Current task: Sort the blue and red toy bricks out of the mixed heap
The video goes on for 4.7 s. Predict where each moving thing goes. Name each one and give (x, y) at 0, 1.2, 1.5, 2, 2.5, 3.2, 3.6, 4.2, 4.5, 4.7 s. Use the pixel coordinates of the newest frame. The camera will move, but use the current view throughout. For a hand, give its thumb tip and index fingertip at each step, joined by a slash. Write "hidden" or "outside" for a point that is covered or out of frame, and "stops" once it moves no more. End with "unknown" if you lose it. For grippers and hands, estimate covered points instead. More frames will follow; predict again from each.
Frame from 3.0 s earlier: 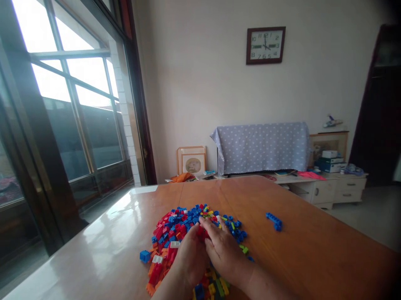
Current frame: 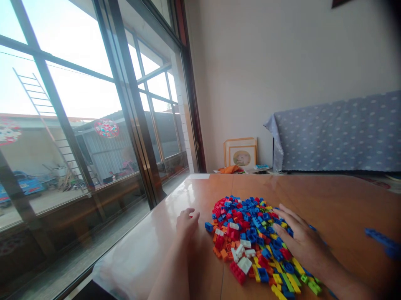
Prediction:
heap of mixed toy bricks: (254, 238) (256, 237) (255, 237) (260, 230) (268, 230) (268, 230) (268, 230) (264, 232) (258, 232) (257, 231)
blue toy brick: (209, 227) (214, 221) (224, 215) (259, 235) (336, 222) hidden hidden (371, 238) stops
left hand: (196, 213)/(195, 212) (221, 223)/(220, 219) (230, 222)/(228, 212) (266, 245)/(265, 224) (251, 230)/(250, 215) (245, 226)/(244, 214) (250, 229)/(249, 219) (261, 242)/(259, 225) (233, 214)/(233, 208) (231, 214)/(226, 205)
right hand: (279, 225)/(275, 212) (281, 221)/(275, 213) (279, 222)/(273, 213) (260, 237)/(260, 235) (332, 221)/(332, 223) (330, 222)/(328, 216) (333, 221)/(330, 212) (281, 225)/(276, 216) (258, 257)/(250, 239) (260, 251)/(250, 235)

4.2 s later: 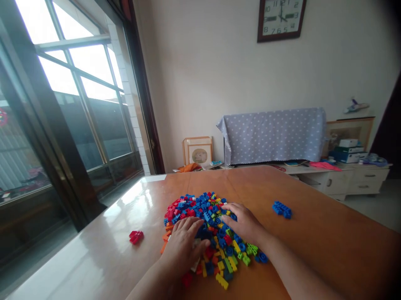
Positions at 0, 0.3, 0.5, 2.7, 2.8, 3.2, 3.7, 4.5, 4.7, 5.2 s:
heap of mixed toy bricks: (209, 231) (204, 232) (205, 230) (199, 225) (201, 226) (203, 228) (204, 229) (212, 220) stops
left hand: (207, 240)/(207, 223) (182, 218)/(184, 211) (182, 217)/(178, 208) unknown
right hand: (224, 217)/(221, 210) (205, 256)/(199, 240) (207, 248)/(199, 234) (194, 229)/(193, 225) (203, 214)/(202, 213) (219, 202)/(217, 201) (228, 205)/(226, 203) (211, 263)/(203, 230) (211, 268)/(202, 233) (213, 260)/(206, 227)

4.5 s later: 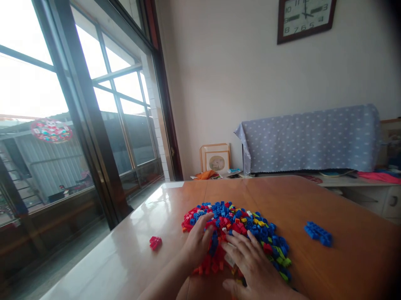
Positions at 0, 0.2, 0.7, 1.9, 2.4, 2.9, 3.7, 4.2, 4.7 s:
heap of mixed toy bricks: (230, 236) (231, 235) (232, 235) (240, 244) (239, 245) (237, 238) (238, 245) stops
left hand: (211, 226)/(214, 216) (195, 210)/(194, 204) (205, 209)/(201, 212) (246, 237)/(248, 234) (231, 239)/(236, 234) (240, 249)/(242, 231) (233, 241)/(241, 239) (238, 249)/(246, 243) (238, 246)/(242, 240)
right hand: (229, 284)/(220, 245) (229, 291)/(219, 248) (232, 281)/(223, 242) (261, 226)/(255, 218) (265, 228)/(258, 220) (252, 241)/(243, 230) (274, 227)/(269, 228) (259, 240)/(258, 239) (262, 235)/(260, 234)

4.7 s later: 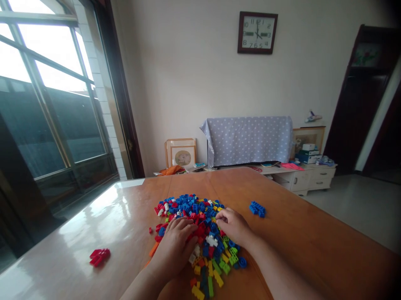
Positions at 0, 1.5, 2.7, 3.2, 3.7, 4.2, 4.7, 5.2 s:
blue toy brick: (215, 219) hidden (253, 212) stops
left hand: (197, 237)/(202, 230) (196, 236)/(200, 228) (202, 247)/(205, 228) (204, 248)/(207, 231) (196, 240)/(203, 230) (197, 244)/(202, 229) (169, 221)/(175, 215) (200, 247)/(205, 233)
right hand: (220, 221)/(217, 221) (243, 208)/(241, 204) (218, 213)/(216, 213) (208, 219)/(202, 211) (214, 230)/(214, 224) (213, 235)/(212, 229) (217, 224)/(215, 219) (213, 225)/(211, 224)

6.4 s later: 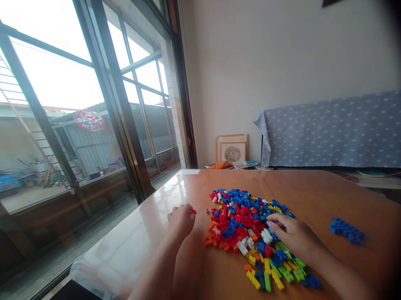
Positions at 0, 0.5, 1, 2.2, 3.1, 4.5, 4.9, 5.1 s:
red toy brick: (193, 212) (179, 217) hidden hidden hidden (188, 220) stops
left hand: (192, 213)/(194, 214) (187, 214)/(181, 206) (180, 216)/(179, 216) (185, 215)/(183, 216) (195, 217)/(192, 218) (251, 219)/(248, 210) (255, 229)/(260, 227) (252, 232)/(258, 233)
right hand: (270, 223)/(266, 222) (271, 223)/(268, 222) (270, 224)/(266, 225) (270, 223)/(267, 225) (270, 225)/(268, 225) (259, 235)/(258, 232) (270, 227)/(266, 224) (275, 225)/(268, 221)

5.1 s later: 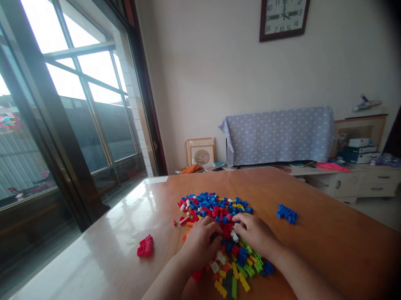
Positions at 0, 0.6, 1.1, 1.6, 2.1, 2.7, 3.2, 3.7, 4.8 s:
small blue toy brick: hidden hidden hidden hidden hidden (203, 220) (222, 221) (245, 208) hidden
left hand: (218, 239)/(223, 238) (211, 227)/(216, 221) (214, 226)/(217, 220) (214, 225)/(217, 218) (221, 232)/(222, 222) (206, 225)/(208, 218) (218, 232)/(221, 214) (223, 228)/(227, 217) (224, 232)/(228, 225)
right hand: (239, 225)/(233, 223) (234, 221)/(231, 211) (231, 224)/(228, 220) (232, 220)/(231, 221) (227, 223)/(226, 221) (230, 222)/(229, 219) (226, 227)/(224, 219) (245, 210)/(244, 212) (246, 244)/(239, 237)

